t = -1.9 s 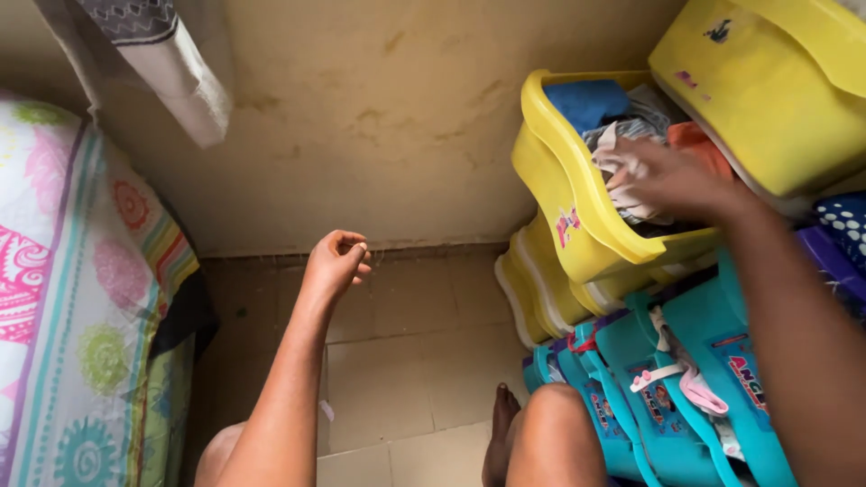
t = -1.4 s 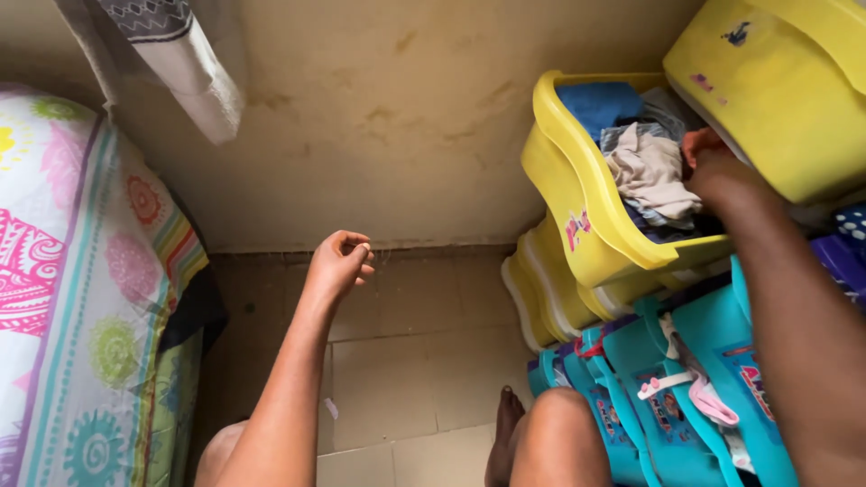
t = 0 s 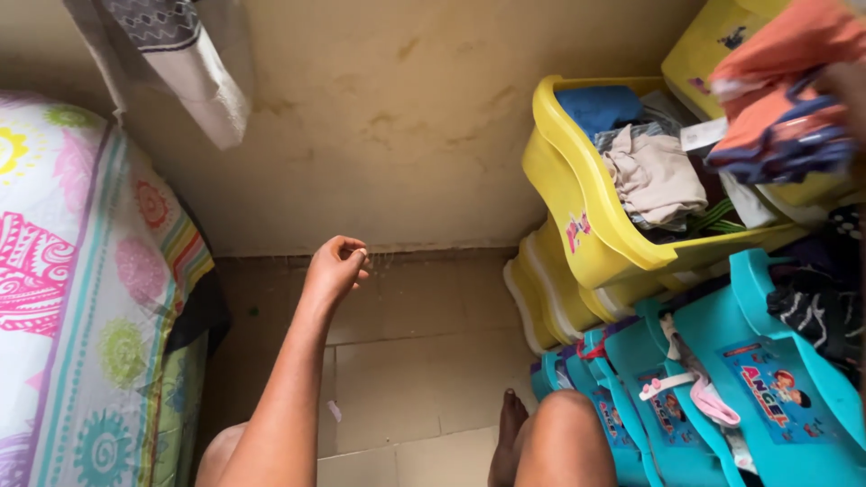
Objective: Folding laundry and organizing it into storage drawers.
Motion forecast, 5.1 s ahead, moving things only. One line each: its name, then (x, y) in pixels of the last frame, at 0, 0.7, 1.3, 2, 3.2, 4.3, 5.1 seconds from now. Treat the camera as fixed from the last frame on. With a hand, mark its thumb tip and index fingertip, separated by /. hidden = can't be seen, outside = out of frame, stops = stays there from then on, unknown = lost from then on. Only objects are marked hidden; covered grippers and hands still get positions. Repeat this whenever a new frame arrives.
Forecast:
orange garment with navy trim: (778, 95) (645, 159) (665, 172) (665, 172) (634, 171) (646, 179) (646, 179)
white cloth: (746, 200) (746, 200) (746, 200) (746, 200) (746, 200) (746, 200) (698, 170)
left hand: (361, 251)/(362, 248) (365, 257)/(363, 255) (359, 250)/(366, 248) (359, 251)/(367, 249) (370, 254)/(377, 253) (381, 259)/(384, 258) (381, 263)/(382, 262)
right hand: (806, 126)/(820, 121) (621, 196)/(618, 151) (727, 149)/(728, 130) (691, 204)/(697, 183) (644, 197)/(672, 171) (668, 227)/(659, 228) (662, 187)/(676, 172)

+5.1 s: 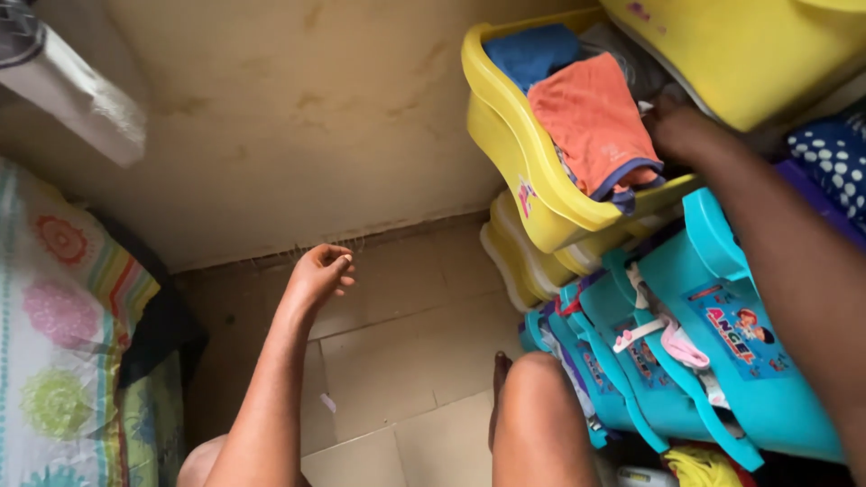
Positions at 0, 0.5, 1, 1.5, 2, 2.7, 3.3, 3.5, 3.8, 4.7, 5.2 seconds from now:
orange garment with navy trim: (595, 124) (595, 124) (595, 124) (595, 124) (595, 124) (595, 124) (595, 124) (595, 124) (595, 124) (574, 135) (591, 115)
white cloth: (645, 108) (668, 106) (668, 99) (715, 59) (743, 94) (679, 130) (650, 91) (661, 90) (779, 121) stops
left hand: (347, 256)/(349, 254) (369, 261)/(371, 258) (355, 269)/(354, 266) (346, 270)/(345, 268) (350, 271)/(349, 268) (356, 272)/(354, 268) (355, 273)/(352, 268) (358, 275)/(354, 270) (377, 271)/(376, 264) (529, 160)/(534, 171) (548, 87)/(529, 65)
right hand: (632, 128)/(646, 110) (618, 116)/(641, 103) (639, 117)/(632, 87) (727, 40)/(708, 34) (752, 45)/(747, 46) (698, 64)/(692, 58) (624, 115)/(628, 99) (620, 119)/(617, 95) (616, 116)/(610, 103) (569, 98)/(572, 89) (592, 91)/(581, 57)

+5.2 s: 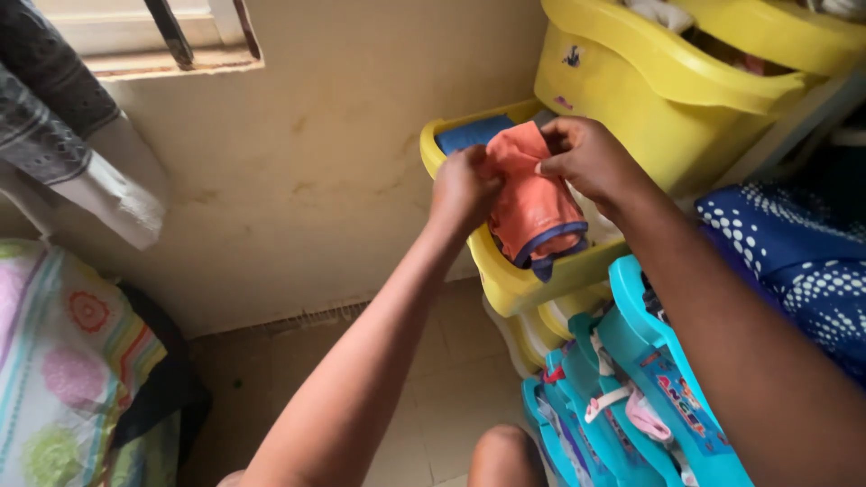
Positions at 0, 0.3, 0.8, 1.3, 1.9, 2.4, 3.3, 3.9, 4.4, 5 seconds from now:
orange garment with navy trim: (533, 193) (529, 194) (573, 137) (573, 178) (572, 178) (559, 177) (571, 184) (577, 174) hidden hidden
left hand: (501, 169)/(486, 151) (511, 155)/(504, 138) (550, 148)/(562, 155) (559, 175)/(551, 156) (627, 211)/(597, 176) (600, 230)/(596, 191) (550, 214)/(539, 185) (421, 277)/(417, 234) (285, 313)/(278, 301) (247, 335)/(244, 324)
right hand: (537, 172)/(525, 145) (534, 162)/(524, 132) (589, 106)/(584, 58) (589, 155)/(576, 110) (609, 153)/(595, 155) (566, 177)/(557, 174) (567, 198)/(556, 179) (570, 196)/(568, 169) (511, 187)/(505, 169) (398, 416)/(403, 408)

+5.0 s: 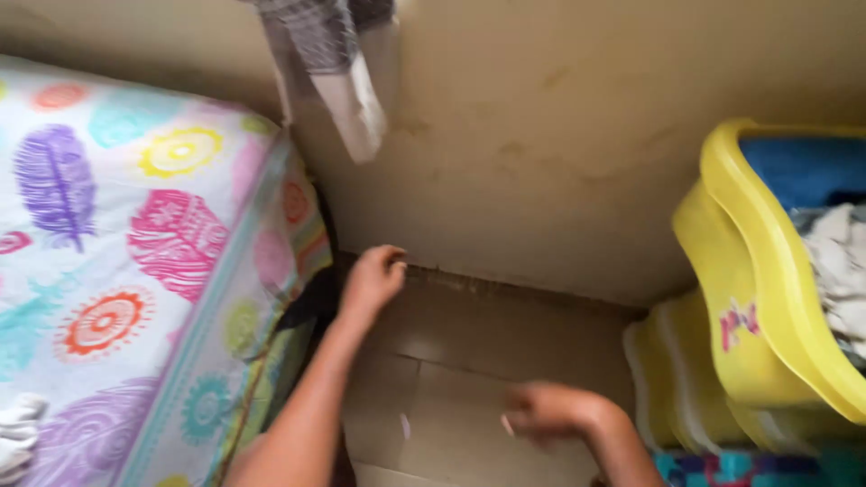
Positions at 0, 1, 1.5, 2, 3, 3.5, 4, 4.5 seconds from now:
small white baby garment: (16, 433) (16, 433) (16, 433) (16, 433) (429, 301) (471, 299) (493, 317) (511, 295)
left hand: (402, 271)/(401, 259) (223, 243)/(206, 222) (216, 254)/(164, 237) (207, 258)/(163, 241) (385, 246)/(428, 254) (439, 252)/(470, 248) (500, 282)/(505, 273) (493, 274)/(487, 272)
right hand: (516, 419)/(520, 411) (499, 387)/(497, 357) (489, 388)/(487, 358) (495, 388)/(492, 359) (500, 323)/(475, 312) (509, 310)/(498, 302) (506, 316)/(505, 296) (574, 294)/(574, 284)

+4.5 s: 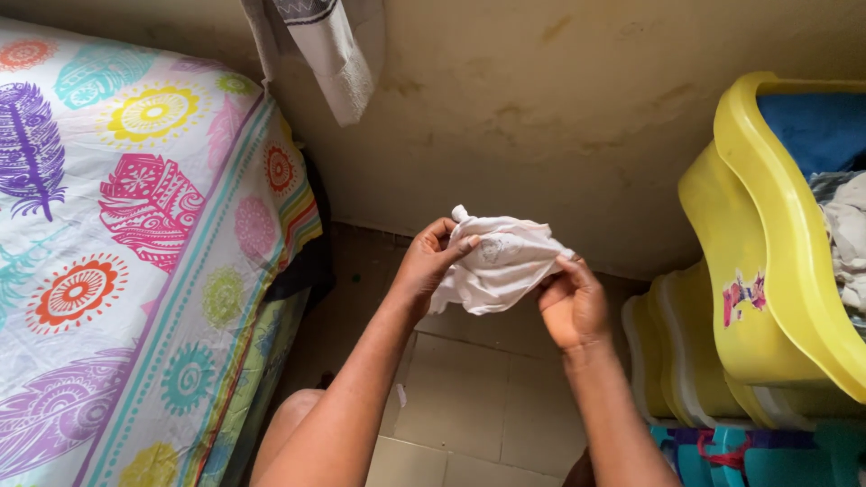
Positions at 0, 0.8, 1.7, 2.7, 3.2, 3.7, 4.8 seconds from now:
small white baby garment: (497, 261) (510, 267) (510, 263) (509, 269) (508, 267) (512, 261) (517, 272)
left hand: (477, 239)/(471, 238) (474, 244)/(487, 250) (478, 238)/(485, 234) (478, 242)/(485, 238) (485, 265)/(489, 261) (471, 249)/(474, 241) (479, 237)/(498, 246)
right hand: (564, 260)/(564, 249) (554, 257)/(547, 244) (551, 258)/(545, 248) (556, 259)/(549, 246) (544, 270)/(532, 257) (559, 261)/(558, 247) (579, 246)/(559, 242)

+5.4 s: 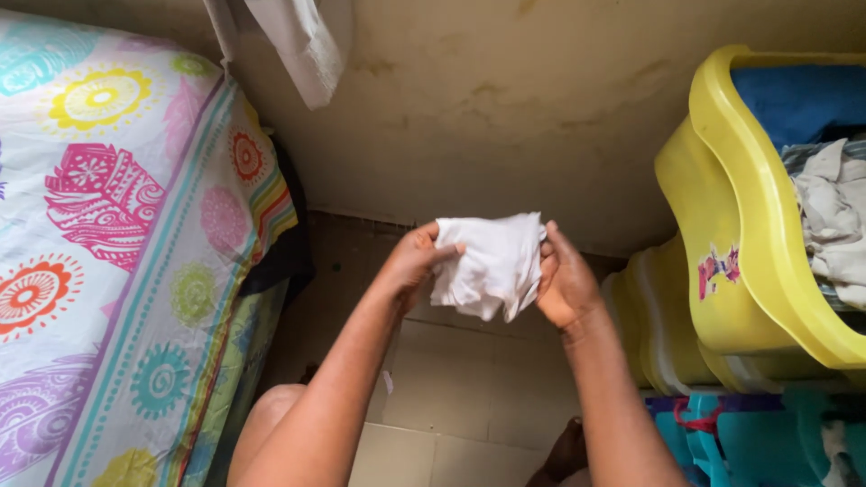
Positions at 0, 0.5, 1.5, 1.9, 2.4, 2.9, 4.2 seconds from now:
small white baby garment: (489, 262) (475, 257) (472, 253) (469, 270) (489, 267) (503, 271) (520, 269)
left hand: (467, 252)/(472, 237) (446, 237)/(437, 208) (459, 236)/(481, 248) (452, 230)/(478, 232) (469, 237)/(488, 236) (497, 269)/(508, 250) (503, 272)/(499, 234)
right hand: (550, 229)/(523, 236) (507, 267)/(507, 226) (459, 296)/(459, 268) (484, 261)/(488, 238) (505, 250)/(490, 242) (520, 247)/(508, 236) (542, 243)/(533, 224)

